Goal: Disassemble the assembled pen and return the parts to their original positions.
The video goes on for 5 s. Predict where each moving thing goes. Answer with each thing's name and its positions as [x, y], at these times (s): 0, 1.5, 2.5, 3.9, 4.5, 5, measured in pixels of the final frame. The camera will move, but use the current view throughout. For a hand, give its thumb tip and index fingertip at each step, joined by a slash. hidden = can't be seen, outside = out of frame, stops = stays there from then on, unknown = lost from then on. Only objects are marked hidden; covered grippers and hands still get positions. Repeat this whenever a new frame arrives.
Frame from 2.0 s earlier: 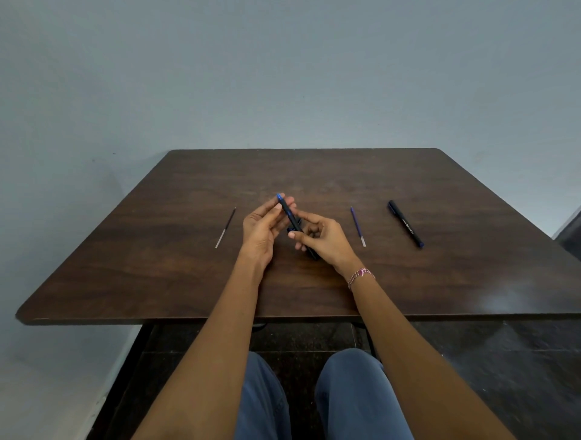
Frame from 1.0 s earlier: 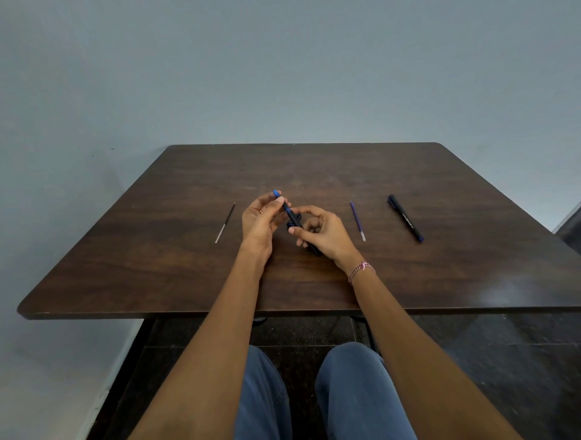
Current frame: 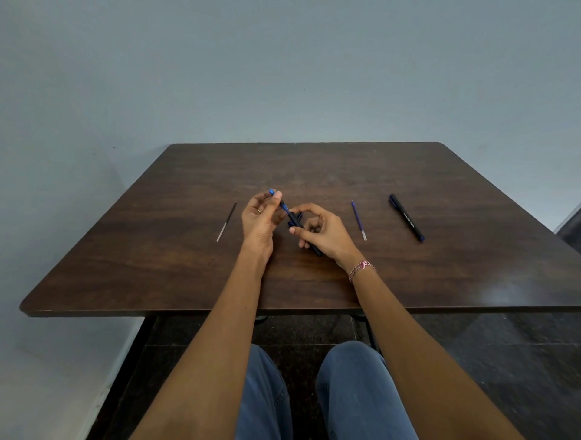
blue-tipped pen grip section: [277, 198] [275, 211] hidden [275, 221] stops
blue ink cartridge: hidden [290, 192] [288, 196] [259, 202] [232, 195] [218, 228]
left hand: [279, 194]/[275, 194] [272, 208]/[263, 204] [290, 201]/[288, 198] [249, 195]/[244, 192] [232, 180]/[229, 178] [225, 208]/[216, 211]
right hand: [292, 228]/[291, 213] [295, 220]/[298, 202] [293, 225]/[296, 204] [295, 234]/[299, 227] stops

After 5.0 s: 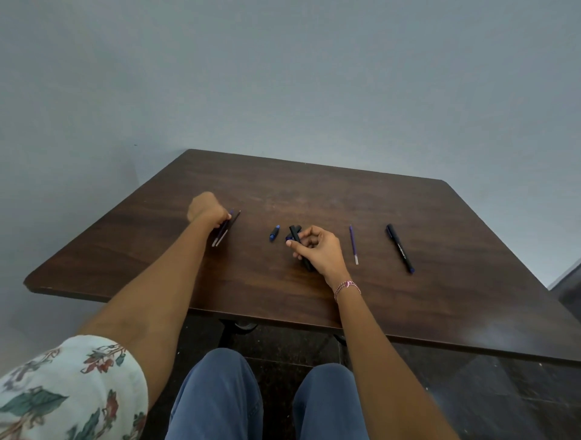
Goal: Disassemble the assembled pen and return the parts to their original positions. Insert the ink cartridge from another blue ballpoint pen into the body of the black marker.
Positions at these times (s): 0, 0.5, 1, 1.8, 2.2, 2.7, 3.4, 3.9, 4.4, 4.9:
black pen barrel: [300, 248] [304, 243] [309, 231] [316, 230] [313, 232] [312, 232] [315, 234] stops
blue ink cartridge: [353, 245] [353, 245] [353, 245] [353, 245] [353, 245] [350, 244] [358, 222] [369, 217] [352, 216] [341, 219]
left hand: [231, 215]/[222, 217] [242, 197]/[233, 203] [299, 220]/[298, 221] [315, 235]/[313, 224] [312, 236]/[309, 225] [313, 238]/[311, 227] [312, 242]/[315, 231] stops
right hand: [288, 243]/[298, 239] [291, 237]/[299, 234] [302, 225]/[307, 226] [343, 214]/[345, 200] [359, 233]/[363, 229] [351, 233]/[355, 235] [357, 221]/[361, 218] [366, 216]/[372, 214] [345, 221]/[348, 217] [334, 220]/[333, 221]

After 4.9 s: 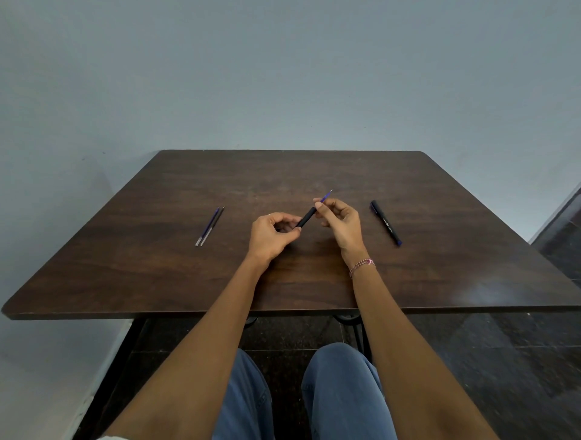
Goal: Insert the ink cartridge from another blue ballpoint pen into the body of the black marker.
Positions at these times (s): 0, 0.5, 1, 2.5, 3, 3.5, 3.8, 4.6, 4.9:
black pen barrel: [300, 223] [302, 226] [301, 225] [246, 205] [249, 206] [266, 205] [278, 209] [297, 222] [297, 223]
blue-tipped pen grip section: hidden hidden hidden [262, 226] [281, 212] [299, 199] [311, 204] [337, 191] [337, 193]
blue ink cartridge: [320, 202] [322, 205] [323, 204] [232, 179] [234, 179] [255, 178] [279, 182] [315, 204] [316, 206]
left hand: [298, 232]/[301, 220] [300, 234]/[304, 221] [300, 234]/[303, 220] [250, 213]/[242, 205] [253, 213]/[245, 206] [269, 211]/[264, 204] [280, 213]/[276, 209] [296, 227]/[295, 225] [297, 228]/[296, 227]
right hand: [316, 205]/[314, 206] [317, 206]/[321, 211] [315, 206]/[321, 213] [257, 214]/[261, 212] [261, 213]/[267, 214] [296, 192]/[302, 191] [310, 200]/[317, 197] [335, 190]/[346, 187] [334, 192]/[346, 187]

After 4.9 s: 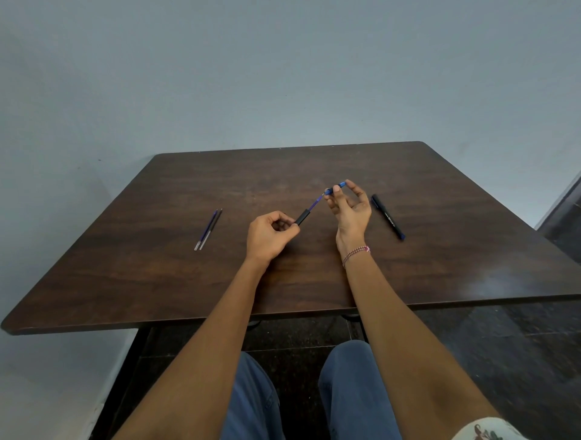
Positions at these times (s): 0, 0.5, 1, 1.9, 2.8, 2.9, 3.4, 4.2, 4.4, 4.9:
blue-tipped pen grip section: [336, 189] [327, 188] [320, 193] [315, 195] stops
right hand: [333, 188]/[346, 183] [323, 190]/[336, 182] [318, 197]/[326, 184] [308, 198]/[319, 186] [316, 195]/[312, 184] [314, 194]/[313, 184] [321, 195]/[313, 185] [318, 194]/[312, 184] stops

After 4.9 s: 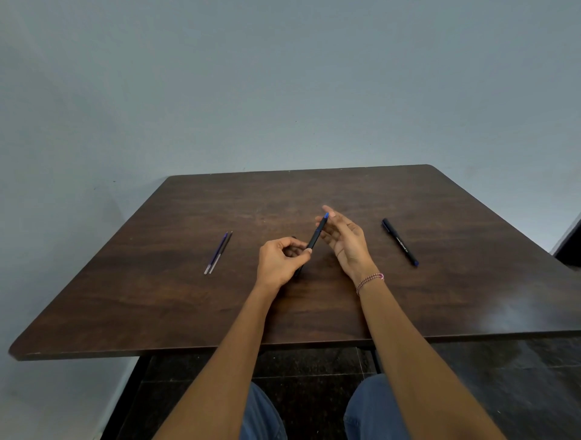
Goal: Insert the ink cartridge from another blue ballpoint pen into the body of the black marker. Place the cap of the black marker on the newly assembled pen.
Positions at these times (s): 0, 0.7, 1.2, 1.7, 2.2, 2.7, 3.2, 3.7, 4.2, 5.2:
black pen barrel: [308, 249] [309, 250] [308, 250] [308, 250] [307, 249] [307, 249] [308, 250] [308, 250] [283, 233] [291, 237]
blue-tipped pen grip section: [323, 222] [325, 223] [321, 222] [322, 222] [321, 220] [322, 221] [322, 221] [324, 222] [282, 202] [295, 207]
black pen cap with blue clip: hidden hidden hidden hidden hidden hidden hidden hidden [290, 246] [305, 239]
left hand: [311, 251]/[310, 247] [312, 253]/[311, 248] [310, 251]/[309, 246] [310, 251]/[309, 248] [310, 250]/[309, 247] [310, 251]/[309, 246] [310, 251]/[309, 246] [310, 252]/[310, 247] [282, 232]/[282, 232] [290, 236]/[290, 237]
right hand: [327, 216]/[323, 208] [323, 218]/[323, 219] [323, 221]/[319, 210] [326, 216]/[323, 208] [321, 222]/[322, 208] [330, 215]/[321, 209] [322, 221]/[319, 211] [322, 221]/[323, 213] [312, 229]/[303, 219] [304, 241]/[304, 232]

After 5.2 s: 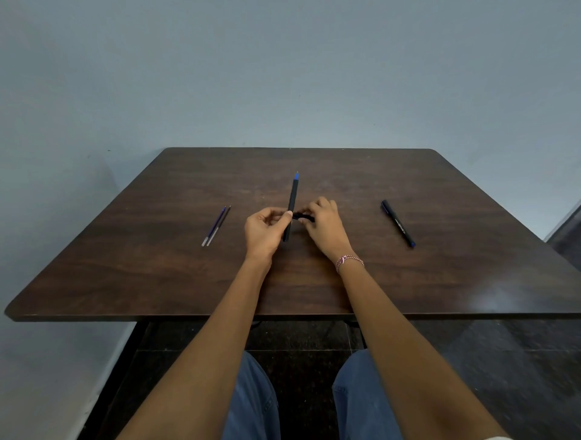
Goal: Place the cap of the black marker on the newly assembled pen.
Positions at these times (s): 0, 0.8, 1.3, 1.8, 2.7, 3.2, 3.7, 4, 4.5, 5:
black pen barrel: [290, 214] [304, 227] [306, 228] [304, 228] [317, 217] [317, 222] [318, 223] [322, 222] [322, 225] [322, 227]
blue-tipped pen grip section: [295, 183] [324, 206] [327, 204] hidden hidden hidden hidden hidden hidden hidden
black pen cap with blue clip: [304, 217] [345, 193] [337, 195] [325, 198] [347, 193] [344, 198] [346, 198] [348, 197] [346, 195] [338, 190]
left hand: [289, 212]/[289, 213] [305, 231]/[305, 230] [306, 232]/[305, 232] [306, 229]/[305, 227] [310, 228]/[309, 219] [313, 233]/[308, 228] [313, 236]/[308, 231] [314, 237]/[308, 235] [318, 246]/[308, 241] [322, 254]/[314, 239]
right hand: [302, 218]/[303, 210] [347, 192]/[347, 192] [337, 193]/[340, 192] [322, 196]/[329, 187] [330, 196]/[352, 187] [324, 204]/[348, 193] [327, 205]/[349, 193] [345, 191]/[352, 192] [356, 190]/[348, 192] [342, 188]/[339, 187]

